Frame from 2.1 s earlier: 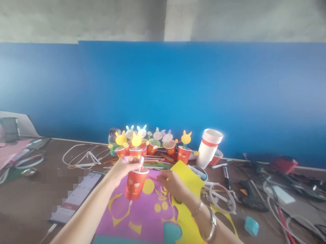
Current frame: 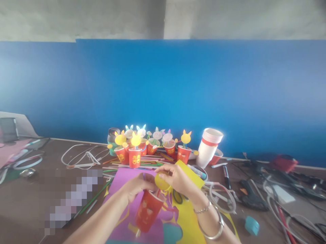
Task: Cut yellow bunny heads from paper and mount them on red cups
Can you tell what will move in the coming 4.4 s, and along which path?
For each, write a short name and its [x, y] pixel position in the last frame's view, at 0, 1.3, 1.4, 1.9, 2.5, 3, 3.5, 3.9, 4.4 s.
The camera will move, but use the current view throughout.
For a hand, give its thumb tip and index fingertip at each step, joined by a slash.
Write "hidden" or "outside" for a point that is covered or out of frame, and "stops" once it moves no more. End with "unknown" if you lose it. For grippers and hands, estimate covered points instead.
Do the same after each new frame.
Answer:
red paper cup with straws: [149, 211] [153, 203] [153, 204] [155, 201] [159, 202] [158, 210] [159, 211] stops
yellow paper circle: [162, 181] [160, 173] [160, 173] [159, 171] [160, 171] [160, 175] [160, 176] [160, 177] [158, 175]
left hand: [159, 191]/[157, 190] [164, 181]/[162, 182] [164, 179]/[161, 182] [162, 175]/[160, 177] [162, 176]/[162, 181] [164, 183]/[161, 187] [163, 190]/[165, 182] [163, 191]/[166, 184] [161, 187]/[163, 182]
right hand: [160, 175]/[154, 173] [162, 177]/[163, 180] [162, 177]/[165, 180] [162, 176]/[161, 178] [164, 176]/[164, 178] [166, 181]/[163, 182] [164, 181]/[163, 184] [163, 182]/[165, 187] [161, 178]/[159, 181]

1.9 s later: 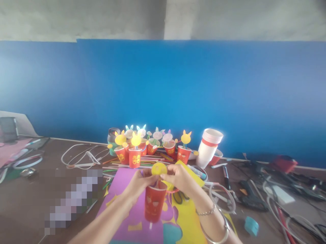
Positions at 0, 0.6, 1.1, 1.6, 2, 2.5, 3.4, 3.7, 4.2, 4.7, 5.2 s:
red paper cup with straws: [155, 201] [159, 202] [159, 210] [159, 211] [157, 212] [156, 212] [158, 204] [158, 206] [159, 207] [139, 219] [128, 200]
yellow paper circle: [159, 171] [160, 171] [160, 175] [160, 177] [160, 177] [158, 176] [157, 172] [155, 175] [157, 175] [153, 185] [143, 176]
left hand: [162, 175]/[160, 177] [163, 176]/[162, 181] [164, 183]/[161, 187] [163, 190]/[165, 182] [163, 191]/[166, 184] [161, 187]/[163, 182] [164, 178]/[162, 182] [164, 182]/[161, 184] [162, 178]/[164, 177] [153, 188]/[153, 184] [140, 174]/[141, 168]
right hand: [162, 176]/[161, 178] [164, 177]/[164, 178] [166, 181]/[163, 182] [164, 181]/[163, 184] [163, 182]/[165, 187] [161, 178]/[159, 181] [161, 169]/[165, 176] [160, 172]/[162, 177] [160, 171]/[166, 178] [181, 164]/[180, 170] [199, 174]/[196, 176]

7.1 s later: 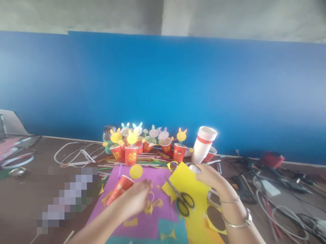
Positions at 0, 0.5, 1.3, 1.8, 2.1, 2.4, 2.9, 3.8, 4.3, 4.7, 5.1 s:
small glue bottle: [194, 169] [193, 166] [160, 184] [165, 172] [165, 173] [160, 180] [158, 175] [160, 176] [161, 177] [161, 176] [159, 175]
small yellow paper ear: hidden hidden hidden hidden [152, 172] [149, 166] [150, 168] [151, 171] [151, 171] [149, 167] [149, 166]
yellow paper sheet with cutouts: [196, 202] [196, 193] stops
left hand: [144, 202]/[151, 194] [156, 191]/[159, 193] [153, 191]/[154, 192] [157, 178]/[158, 181] [152, 172]/[154, 174] [148, 167]/[150, 169] [149, 170]/[151, 171] [150, 172]/[151, 176] [150, 173]/[151, 176] [147, 170]/[149, 172] [147, 167]/[149, 170]
right hand: [198, 176]/[193, 174] [194, 170]/[192, 170] [166, 188]/[163, 190] [162, 181]/[163, 181] [160, 181]/[161, 177] [160, 189]/[160, 181] [157, 178]/[156, 179] [158, 179]/[158, 182] [158, 179]/[161, 185] [160, 177]/[168, 185] [156, 179]/[156, 177]

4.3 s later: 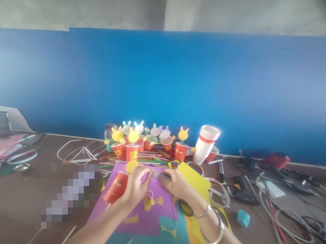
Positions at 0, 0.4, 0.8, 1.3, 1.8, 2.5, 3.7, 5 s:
small glue bottle: [161, 176] [162, 175] [160, 174] [161, 176] [162, 177] [165, 178] [167, 179] [164, 179]
small yellow paper ear: [152, 170] [149, 165] [150, 165] [152, 168] [152, 171] [148, 162] hidden [152, 166]
left hand: [151, 172]/[152, 175] [148, 168]/[150, 170] [148, 166]/[149, 169] [151, 169]/[152, 173] [150, 171]/[153, 174] [147, 164]/[148, 166] [154, 175]/[158, 178] [150, 166]/[152, 169]
right hand: [159, 177]/[162, 184] [161, 176]/[169, 184] [157, 178]/[157, 176] [156, 173]/[157, 179] unknown

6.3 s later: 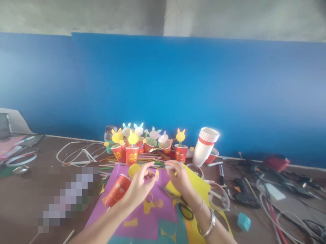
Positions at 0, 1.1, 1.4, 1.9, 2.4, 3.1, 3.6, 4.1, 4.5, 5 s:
red paper cup with straws: [117, 191] [120, 202] [121, 204] [138, 209] [139, 211] [145, 206] [150, 203] [152, 204] [156, 214] [153, 216]
yellow paper circle: [134, 171] [140, 181] [142, 183] [156, 185] [157, 185] [156, 179] [156, 178] [157, 175] [160, 177] [154, 183]
small yellow paper ear: [157, 175] [165, 166] [163, 167] hidden hidden [156, 166] [152, 164] [154, 162] [156, 162] [150, 167]
left hand: [155, 176]/[155, 164] [138, 175]/[138, 161] [140, 175]/[143, 164] [153, 176]/[154, 168] [156, 177]/[158, 177] [155, 173]/[154, 174] [154, 167]/[153, 171] [153, 167]/[153, 167] [152, 166]/[153, 166] [155, 172]/[151, 177]
right hand: [169, 169]/[164, 166] [164, 165]/[163, 169] [163, 166]/[162, 170] [162, 167]/[159, 171] [161, 170]/[157, 170] [159, 174]/[157, 168] [159, 173]/[158, 167] [161, 171]/[160, 167] [161, 173]/[162, 166] [157, 178]/[156, 170]

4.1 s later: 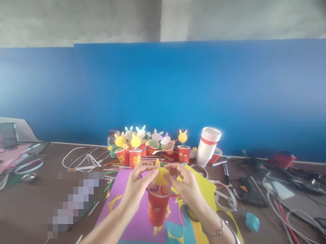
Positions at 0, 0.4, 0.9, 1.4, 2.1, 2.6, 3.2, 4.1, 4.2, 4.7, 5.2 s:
red paper cup with straws: [158, 205] [163, 215] [160, 217] [137, 215] [135, 218] stops
yellow paper circle: [162, 177] [164, 179] [159, 185] [138, 175] [143, 185] [144, 187] stops
small glue bottle: [179, 166] [179, 166] [179, 166] [179, 166] [179, 166] [179, 166] [175, 169] [171, 169] [169, 171] [177, 168] [171, 172]
small yellow paper ear: [158, 164] [160, 164] [154, 170] [135, 161] [141, 174] hidden hidden hidden hidden hidden hidden
small yellow paper ear: hidden hidden hidden hidden hidden [158, 180] [154, 174] [155, 172] [155, 173] [155, 173] [158, 176]
left hand: [157, 169]/[157, 169] [156, 168]/[157, 169] [159, 174]/[155, 179] [144, 172]/[143, 173] [145, 183]/[141, 179] [158, 179]/[156, 179] [152, 173]/[149, 175] [154, 171]/[149, 174] [155, 172]/[150, 175] [154, 171]/[150, 174] [159, 173]/[156, 175]
right hand: [165, 173]/[164, 168] [166, 174]/[166, 168] [161, 180]/[160, 172] [169, 173]/[165, 173] [168, 205]/[163, 207] [159, 182]/[162, 182] [180, 172]/[173, 165] [165, 171]/[166, 171] [161, 175]/[162, 177] [173, 171]/[175, 168] [162, 176]/[162, 184]

